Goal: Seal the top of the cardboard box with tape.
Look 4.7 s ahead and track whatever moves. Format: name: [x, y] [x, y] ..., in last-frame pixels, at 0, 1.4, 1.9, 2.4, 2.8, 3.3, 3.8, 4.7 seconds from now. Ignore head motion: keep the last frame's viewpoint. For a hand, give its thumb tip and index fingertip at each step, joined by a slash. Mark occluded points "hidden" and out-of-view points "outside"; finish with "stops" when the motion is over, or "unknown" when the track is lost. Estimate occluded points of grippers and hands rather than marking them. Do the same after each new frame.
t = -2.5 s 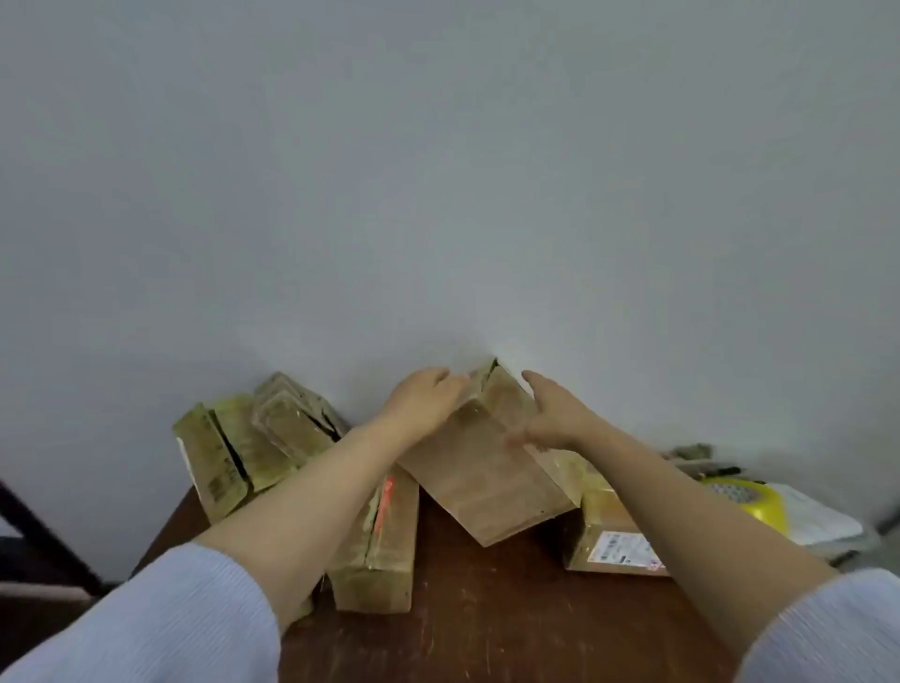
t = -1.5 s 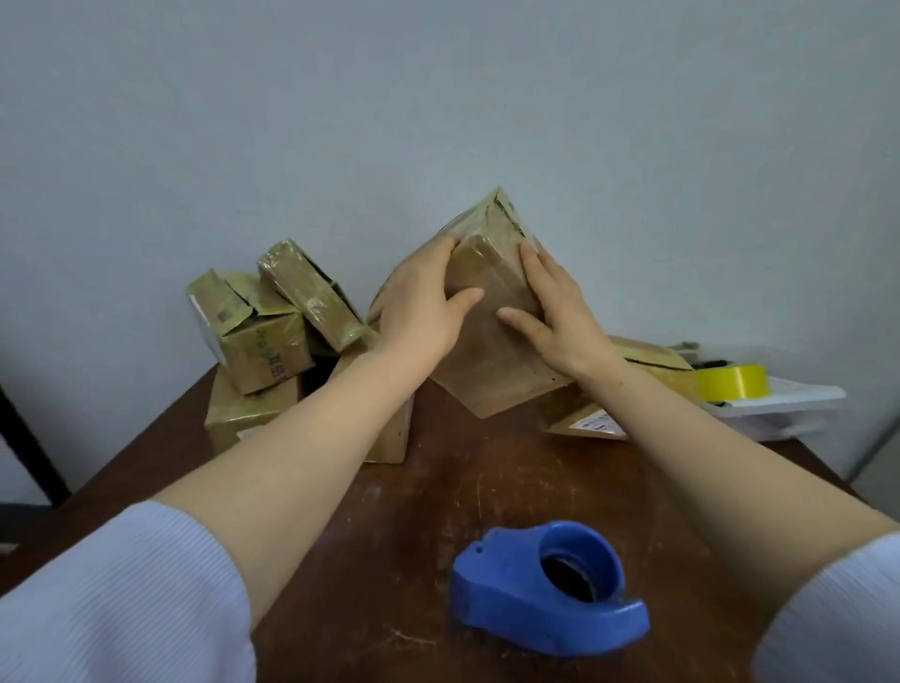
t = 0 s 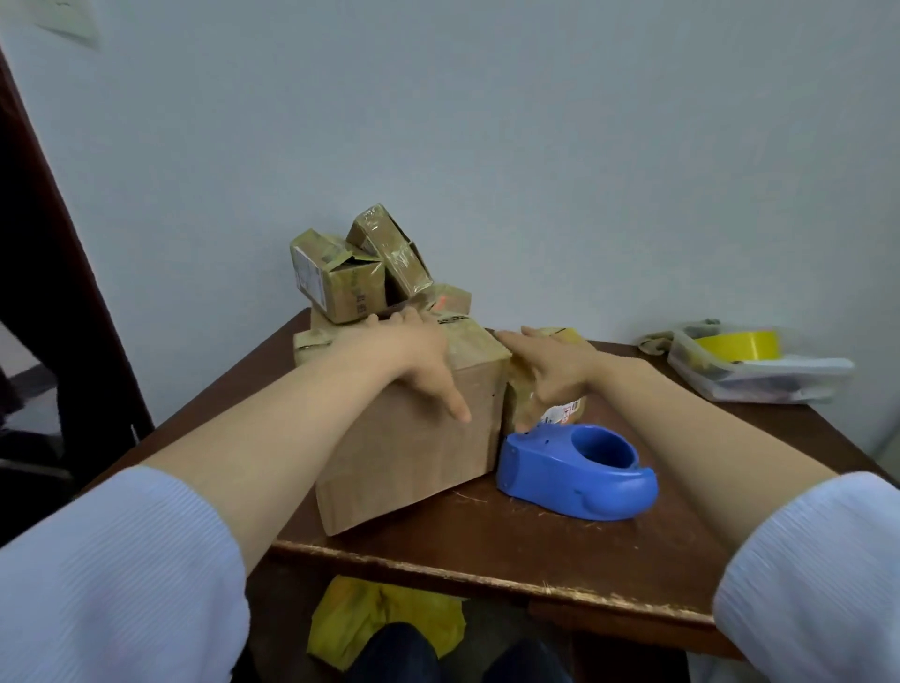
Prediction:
large cardboard box with barcode: [408, 430] [384, 365] [384, 365] [446, 427] [454, 396] [495, 397] [515, 393] [515, 393]
blue tape dispenser: [574, 473] [609, 450] [706, 468] [675, 368] [663, 336] [705, 296] [655, 266] [601, 266]
small cardboard box with white shipping label: [551, 383] [607, 355] [622, 356] [617, 343] stops
left hand: [470, 417]/[427, 306] [587, 375]/[581, 358] [603, 348]/[596, 341] [570, 391]/[523, 348] [484, 402]/[484, 351] [538, 389]/[544, 322] [560, 238]/[580, 298] [531, 250]/[548, 243]
right hand: [515, 428]/[493, 334] [581, 464]/[634, 459] [680, 472]/[738, 469] [652, 354]/[682, 372] [658, 314]/[661, 338] [728, 257]/[701, 283] [672, 225]/[656, 257] [641, 237]/[595, 274]

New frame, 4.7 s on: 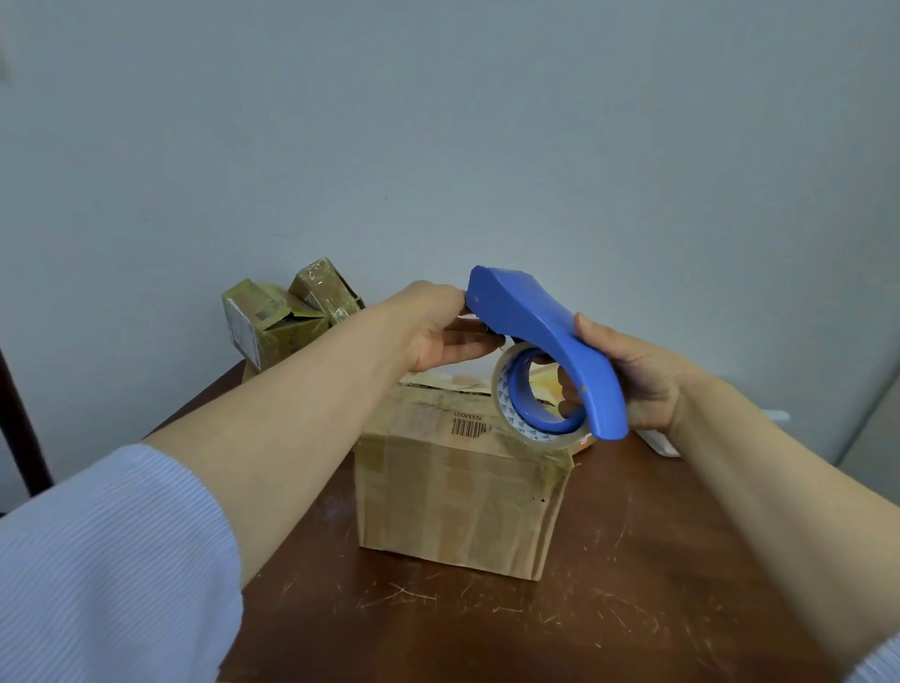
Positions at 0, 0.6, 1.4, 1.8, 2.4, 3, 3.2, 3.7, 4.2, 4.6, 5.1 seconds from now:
blue tape dispenser: [548, 352] [541, 343] [561, 374] [554, 379] [549, 386] [548, 383] [547, 385] [536, 386] [557, 388] [639, 429] [643, 448]
left hand: [477, 321]/[495, 313] [422, 337]/[435, 341] [347, 366]/[344, 371] [348, 381]/[344, 388] [382, 409]/[368, 423] [423, 380]/[404, 351] [422, 376]/[408, 357] [437, 374]/[429, 366] [444, 371]/[436, 352] [458, 379]/[436, 354] [529, 404]/[503, 378]
right hand: [588, 331]/[543, 356] [520, 311]/[531, 341] [542, 370]/[566, 377] [527, 376]/[555, 379] [514, 387]/[549, 386] [503, 363]/[508, 349] [499, 356]/[495, 358] [562, 374]/[501, 352] [579, 396]/[515, 345] [680, 441]/[595, 383] [656, 462]/[595, 394]

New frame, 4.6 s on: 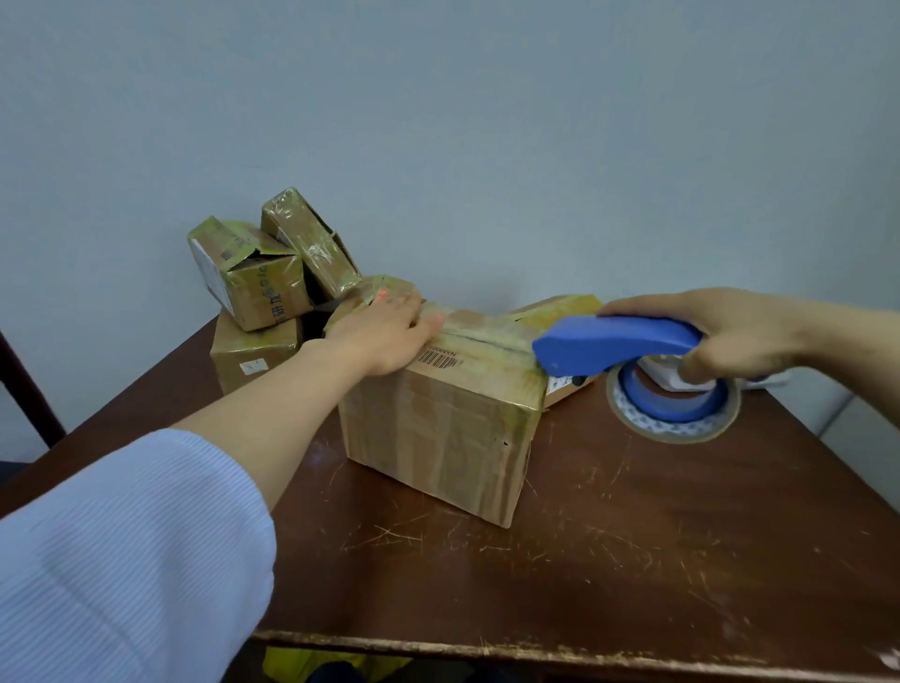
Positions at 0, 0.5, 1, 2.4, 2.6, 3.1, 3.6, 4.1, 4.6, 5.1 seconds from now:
large cardboard box with barcode: [439, 415] [459, 412] [468, 419] [464, 418] [471, 418] [460, 409] [454, 415] [446, 431] [447, 427] [463, 410]
blue tape dispenser: [637, 360] [674, 391] [694, 447] [636, 422] [635, 450] [637, 420] [592, 501] stops
left hand: [440, 314]/[418, 289] [518, 339]/[492, 312] [514, 350]/[489, 314] [558, 371]/[493, 311] [558, 372]/[494, 311] [563, 371]/[487, 306] [442, 327]/[431, 303] [450, 353]/[451, 322] [445, 355]/[456, 328] [458, 406]/[416, 315]
right hand: [685, 372]/[590, 311] [656, 397]/[590, 324] [624, 468]/[596, 348] [614, 408]/[586, 399] [602, 454]/[602, 440] [587, 445]/[642, 394] [537, 344]/[545, 353] [453, 361]/[443, 331] [464, 360]/[454, 340] [513, 333]/[525, 339]

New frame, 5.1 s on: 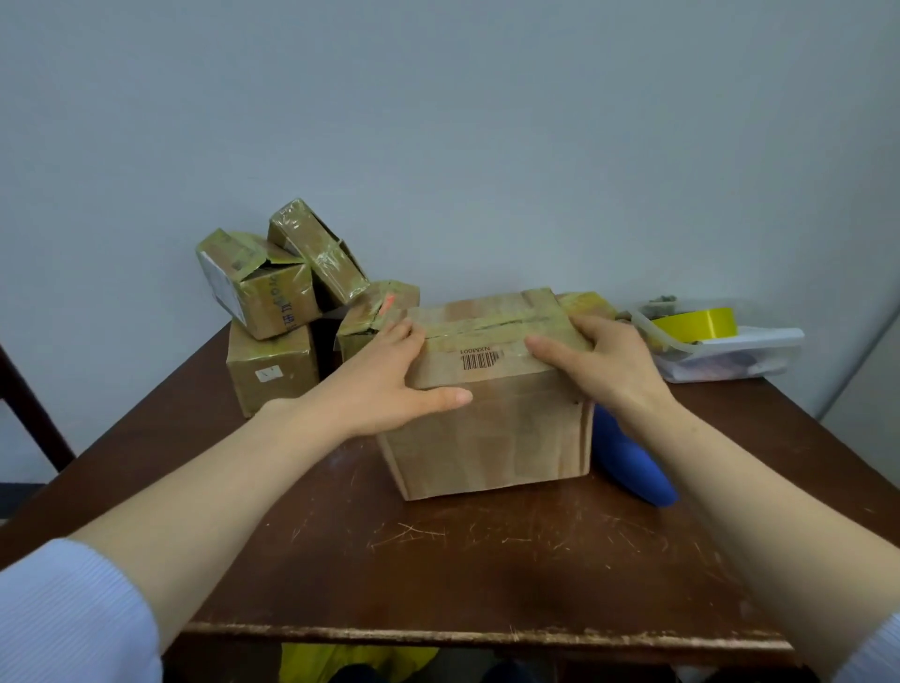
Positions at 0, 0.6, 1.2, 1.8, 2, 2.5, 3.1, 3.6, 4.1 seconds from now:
large cardboard box with barcode: [488, 401] [530, 425] [531, 428] [460, 390] [479, 442] [491, 463] [478, 474] [447, 418] [501, 432]
left hand: [480, 400]/[431, 316] [491, 317]/[451, 310] [477, 302]/[457, 306] [498, 260]/[499, 228] [517, 338]/[516, 321] [466, 410]/[489, 375] [431, 475]/[394, 343] [519, 320]/[469, 283] [540, 395]/[498, 340]
right hand: [527, 328]/[538, 334] [466, 395]/[487, 349] [474, 394]/[479, 355] [530, 291]/[538, 284] [562, 319]/[553, 323] [535, 360]/[528, 348] [424, 414]/[446, 362] [490, 304]/[468, 306] [537, 313]/[575, 352]

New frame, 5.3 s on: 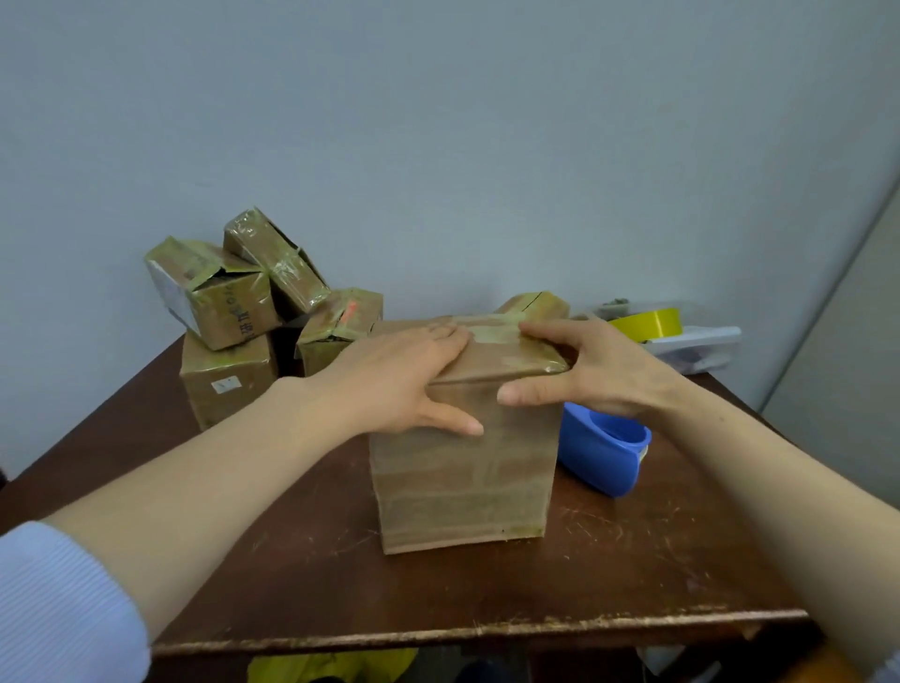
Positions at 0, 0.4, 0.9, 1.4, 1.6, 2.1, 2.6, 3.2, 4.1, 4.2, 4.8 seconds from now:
large cardboard box with barcode: [464, 437] [444, 422] [422, 467] [425, 461] [428, 464] [428, 464] [433, 458] stops
blue tape dispenser: [602, 448] [602, 448] [602, 448] [602, 448] [588, 437] [593, 429] [679, 325] [656, 328] [669, 360] [674, 362] [646, 334]
left hand: [488, 428]/[475, 318] [358, 389]/[383, 316] [455, 481]/[418, 351] [457, 442]/[402, 379] [505, 430]/[469, 333] [499, 442]/[474, 343] [504, 279]/[516, 312] [551, 286]/[549, 292] [467, 277]/[459, 289] [472, 290]/[466, 302] [467, 313]/[460, 323]
right hand: [495, 396]/[507, 328] [377, 419]/[351, 329] [434, 492]/[415, 352] [508, 436]/[521, 342] [540, 452]/[585, 426] [559, 453]/[597, 443] [726, 341]/[659, 331] [710, 338]/[624, 330] [641, 341]/[612, 353] [634, 347]/[603, 359] [600, 333]/[578, 345]

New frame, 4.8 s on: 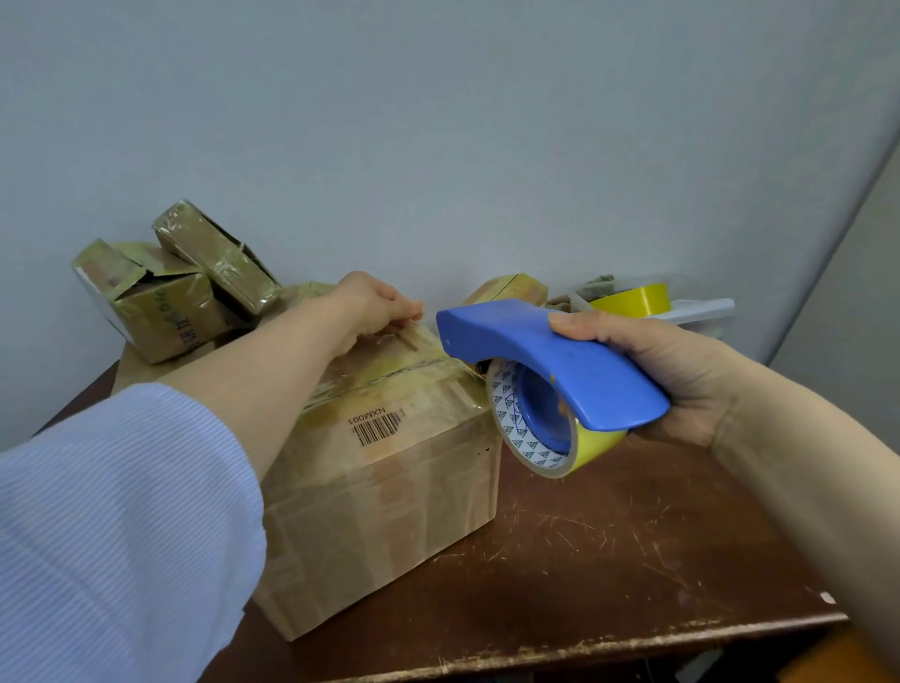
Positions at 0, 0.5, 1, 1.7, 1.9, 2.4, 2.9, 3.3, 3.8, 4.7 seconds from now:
large cardboard box with barcode: [377, 472] [381, 468] [356, 507] [356, 531] [360, 521] [368, 524] [380, 523] [387, 532] [385, 539] [367, 498]
blue tape dispenser: [551, 377] [539, 380] [551, 446] [527, 496] [585, 581] outside [666, 669] outside [651, 678] [553, 466]
left hand: [425, 306]/[416, 319] [424, 306]/[382, 328] [424, 404]/[470, 366] [456, 468]/[445, 355] [456, 456]/[435, 356] [454, 454]/[468, 335] [465, 453]/[475, 348] [460, 459]/[476, 354] [507, 428]/[474, 375] [472, 375]/[400, 348]
right hand: [555, 332]/[535, 345] [543, 331]/[535, 348] [556, 338]/[544, 364] [547, 412]/[516, 313] [582, 471]/[545, 340] [655, 645]/[593, 429] [619, 565]/[556, 395] [628, 629]/[576, 453] [555, 576]/[553, 534] [554, 401]/[541, 435]

